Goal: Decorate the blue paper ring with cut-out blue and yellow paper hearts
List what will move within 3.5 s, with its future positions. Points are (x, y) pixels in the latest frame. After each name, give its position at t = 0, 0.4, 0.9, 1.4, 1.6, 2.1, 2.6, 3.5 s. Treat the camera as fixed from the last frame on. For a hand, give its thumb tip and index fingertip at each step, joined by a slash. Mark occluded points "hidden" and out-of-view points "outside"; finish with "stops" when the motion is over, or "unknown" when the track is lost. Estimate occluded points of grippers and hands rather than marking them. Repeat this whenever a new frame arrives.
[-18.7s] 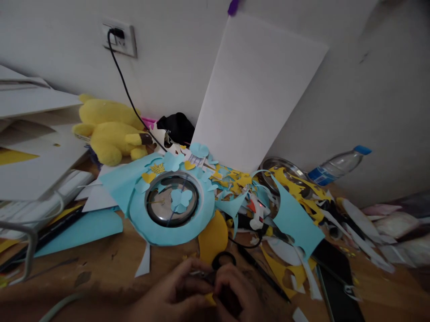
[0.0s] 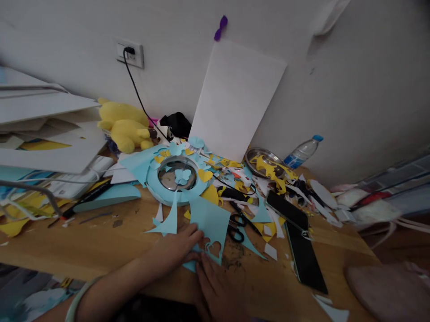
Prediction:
blue paper sheet with heart cut-outs: (207, 228) (206, 229) (200, 236) (194, 240) (191, 246) (168, 227) (200, 200) (209, 177)
left hand: (197, 254)/(202, 241) (190, 273)/(209, 248) (157, 312)/(182, 272) (167, 293)/(183, 282) (171, 297)/(181, 287) (168, 297)/(188, 285) (196, 257)/(201, 248) (199, 186)/(202, 183)
right hand: (199, 293)/(194, 265) (190, 303)/(194, 265) (214, 309)/(209, 279) (208, 313)/(202, 287) (207, 309)/(204, 290) (193, 276)/(187, 276) unknown

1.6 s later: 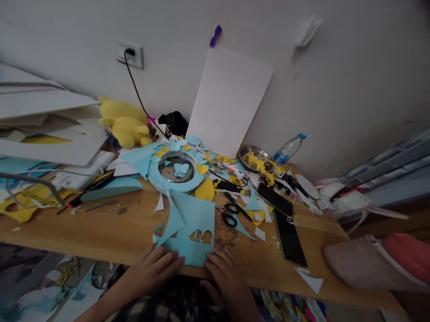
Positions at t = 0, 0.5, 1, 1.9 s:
blue paper sheet with heart cut-outs: (190, 228) (171, 207) (199, 186) (206, 166)
left hand: (174, 268)/(183, 260) (174, 257)/(189, 250) (196, 232)/(200, 226) (198, 175)/(199, 173)
right hand: (205, 278)/(202, 263) (193, 247)/(188, 247) unknown

